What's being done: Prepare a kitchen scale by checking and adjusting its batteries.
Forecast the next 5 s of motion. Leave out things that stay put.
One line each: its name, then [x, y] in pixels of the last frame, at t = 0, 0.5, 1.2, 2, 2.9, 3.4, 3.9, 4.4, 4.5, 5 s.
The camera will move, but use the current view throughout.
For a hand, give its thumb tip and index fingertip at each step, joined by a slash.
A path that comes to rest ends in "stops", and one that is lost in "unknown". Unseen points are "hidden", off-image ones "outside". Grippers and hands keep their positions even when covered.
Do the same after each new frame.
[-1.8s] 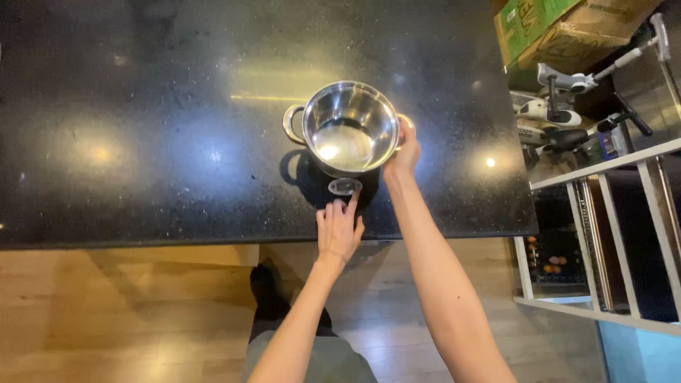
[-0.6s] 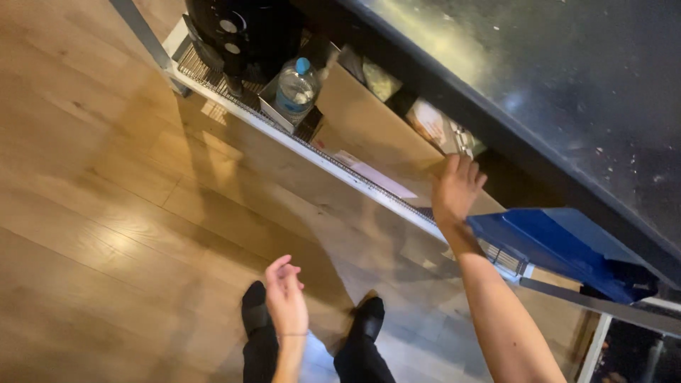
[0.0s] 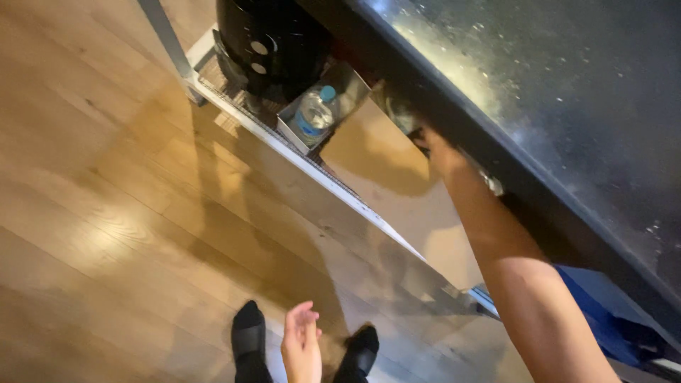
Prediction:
stainless steel pot with two handles: hidden hidden [585, 299] [585, 299] [585, 299] [585, 299] [585, 299] [529, 257] [527, 252] [514, 238]
clear plastic bag of butter: [396, 109] [395, 178] [393, 307] outside outside outside outside outside outside outside
left hand: [312, 317]/[312, 305] [336, 301]/[341, 291] [445, 347]/[400, 357] outside/[662, 254] [475, 314]/[488, 284] [505, 213]/[498, 215] [508, 249]/[501, 255] [480, 265]/[489, 265] [471, 262]/[484, 259] [472, 254]/[468, 247]
right hand: [426, 136]/[434, 145] [457, 186]/[462, 173] [407, 369]/[414, 345] outside/[617, 270] outside outside outside outside/[652, 368] outside/[661, 378] outside

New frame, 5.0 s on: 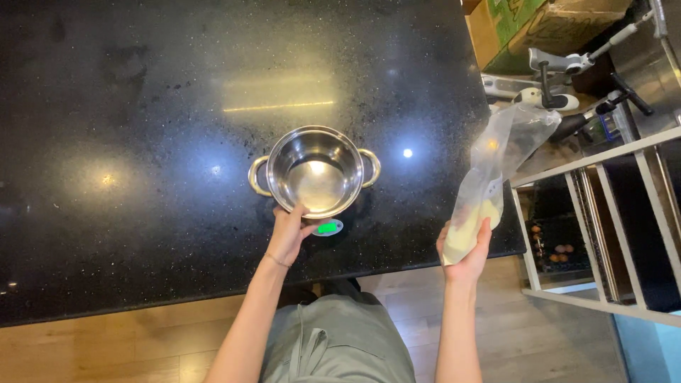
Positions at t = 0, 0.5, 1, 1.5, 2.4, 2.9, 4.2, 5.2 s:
stainless steel pot with two handles: [315, 171] [318, 176] [308, 175] [308, 175] [320, 181] [229, 176] [317, 166] [303, 152]
clear plastic bag of butter: [491, 179] [487, 176] [483, 171] [451, 159] [466, 169] [455, 177] [459, 187] [439, 189]
left hand: [305, 205]/[304, 201] [294, 214]/[281, 214] [335, 254]/[326, 221] [338, 291]/[327, 286] [298, 210]/[295, 212] [236, 220]/[244, 212] [302, 196]/[306, 194] [342, 240]/[328, 206]
right hand: [489, 218]/[469, 211] [486, 215]/[464, 209] [481, 212]/[462, 207] [481, 199]/[466, 187] [472, 208]/[453, 199] [451, 206]/[435, 196] [452, 213]/[433, 201] [440, 210]/[420, 205]

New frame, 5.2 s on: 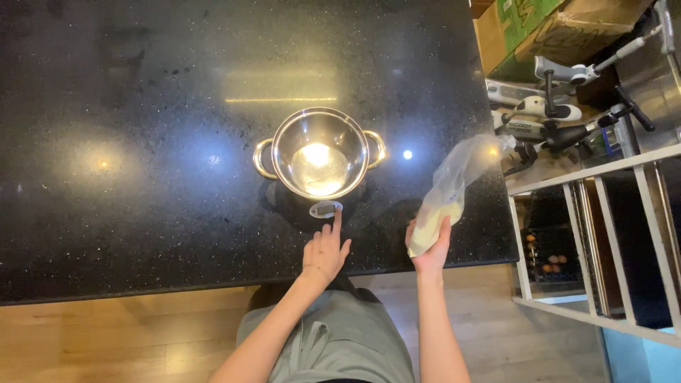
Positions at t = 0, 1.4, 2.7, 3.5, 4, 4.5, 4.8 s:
stainless steel pot with two handles: [320, 153] [320, 153] [440, 169] stops
green and white kitchen scale: [325, 206] [325, 206] [325, 172] [390, 225] [380, 244] [375, 245] [379, 236]
clear plastic bag of butter: [449, 195] [425, 137] [222, 175] stops
green battery cover: hidden hidden hidden [373, 190] [346, 214] [328, 228] [299, 203]
left hand: [349, 242]/[336, 207] [374, 103]/[379, 99] [343, 179]/[332, 153] [308, 203]/[321, 181] [350, 252]/[351, 188] [345, 257]/[324, 215] [325, 218]/[305, 195]
right hand: [449, 215]/[429, 210] [468, 176]/[439, 162] [445, 199]/[449, 191] [418, 232]/[410, 218] [397, 250]/[404, 235] [389, 246]/[394, 233] [404, 237]/[400, 221]

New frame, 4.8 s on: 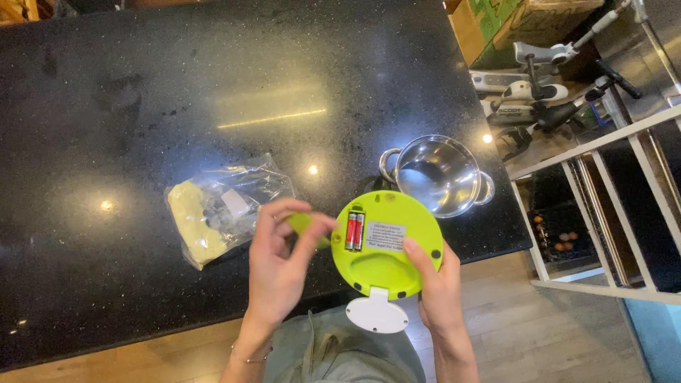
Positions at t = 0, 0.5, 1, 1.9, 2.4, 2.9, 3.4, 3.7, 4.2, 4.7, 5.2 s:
stainless steel pot with two handles: [437, 174] [437, 174] [437, 174] [437, 174] [437, 174] [437, 174] [437, 174] [437, 174] [420, 178] [358, 178] [343, 181]
green and white kitchen scale: [386, 247] [382, 254] [383, 251] [377, 240] [375, 247] [379, 254] [351, 203] [344, 203] [357, 227] stops
green battery cover: [305, 227] [317, 242] [324, 234] [337, 219] [338, 226] [340, 240] hidden hidden hidden hidden hidden
left hand: [332, 238]/[311, 218] [360, 244]/[349, 232] [341, 233]/[341, 221] [339, 218]/[333, 200] [349, 229]/[338, 203] [349, 245]/[348, 207] [313, 226]/[321, 220] [328, 221]/[321, 208] [354, 242]/[345, 225] [387, 257]/[377, 227] [374, 248]/[364, 226]
right hand: [410, 244]/[405, 230] [409, 254]/[406, 232] [409, 248]/[405, 228] [397, 232]/[390, 216] [401, 236]/[393, 216] [407, 256]/[405, 227] [340, 208]/[341, 183] [403, 210]/[415, 212] [439, 207]/[444, 192] [392, 198]/[390, 181] [419, 205]/[407, 200]

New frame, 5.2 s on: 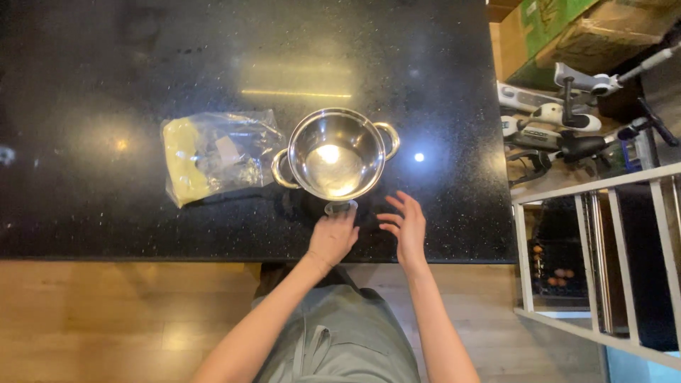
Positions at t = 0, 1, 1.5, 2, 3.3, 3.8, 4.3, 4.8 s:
stainless steel pot with two handles: [336, 153] [336, 153] [336, 153] [336, 153] [433, 208] [422, 197] stops
green and white kitchen scale: [340, 205] [340, 205] [340, 205] [340, 205] [322, 181] [301, 187] [171, 198] [30, 151]
clear plastic bag of butter: [220, 155] [158, 103] [219, 131] [209, 125] stops
green battery cover: hidden hidden hidden hidden hidden [305, 172] [220, 177] [145, 154]
left hand: [355, 231]/[350, 207] [118, 88]/[116, 86] [225, 160]/[222, 146] [282, 202]/[274, 193] [357, 194]/[336, 170] [296, 203]/[301, 167] [154, 198]/[143, 148] [131, 185]/[113, 126]
right hand: [408, 199]/[399, 192] [360, 228]/[364, 210] [353, 223]/[353, 208] [347, 224]/[349, 217] [434, 243]/[439, 231] [392, 242]/[402, 224] [271, 198]/[293, 166] [214, 192]/[244, 150]

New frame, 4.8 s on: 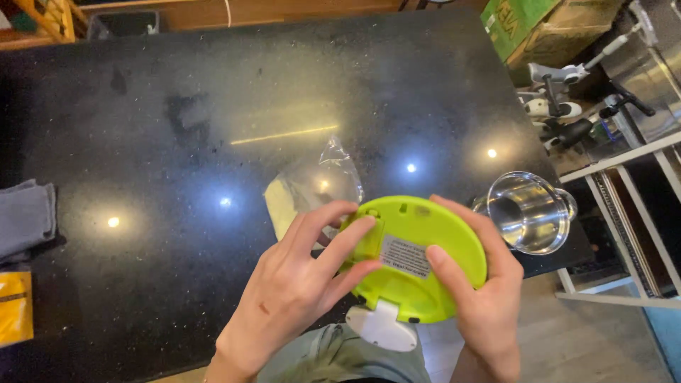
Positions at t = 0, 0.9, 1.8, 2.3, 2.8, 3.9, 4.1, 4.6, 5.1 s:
green and white kitchen scale: [413, 260] [404, 245] [397, 251] [399, 247] [395, 255] [398, 261] [394, 264] [362, 231] [366, 228]
green battery cover: [365, 235] [307, 272] [308, 248] [308, 236] hidden [301, 241] [306, 253] [316, 278] [324, 288]
red AAA battery: hidden [365, 225] [351, 226] [357, 230] [350, 245] [358, 250] [356, 260] [341, 253] [345, 263]
red AAA battery: hidden [374, 226] [360, 230] [367, 230] [358, 245] hidden hidden [318, 289] [325, 298]
left hand: [373, 266]/[365, 218] [326, 276]/[286, 271] [340, 272]/[347, 242] [359, 287]/[351, 222] [353, 278]/[359, 221] [322, 236]/[328, 228] [332, 263]/[358, 256] [338, 263]/[335, 251] [344, 274]/[337, 252]
right hand: [433, 253]/[440, 209] [433, 225]/[430, 195] [411, 237]/[417, 202] [421, 228]/[420, 200] [414, 240]/[421, 205] [427, 236]/[420, 205] [414, 231]/[409, 204] [388, 255]/[386, 241] [354, 274]/[351, 254]

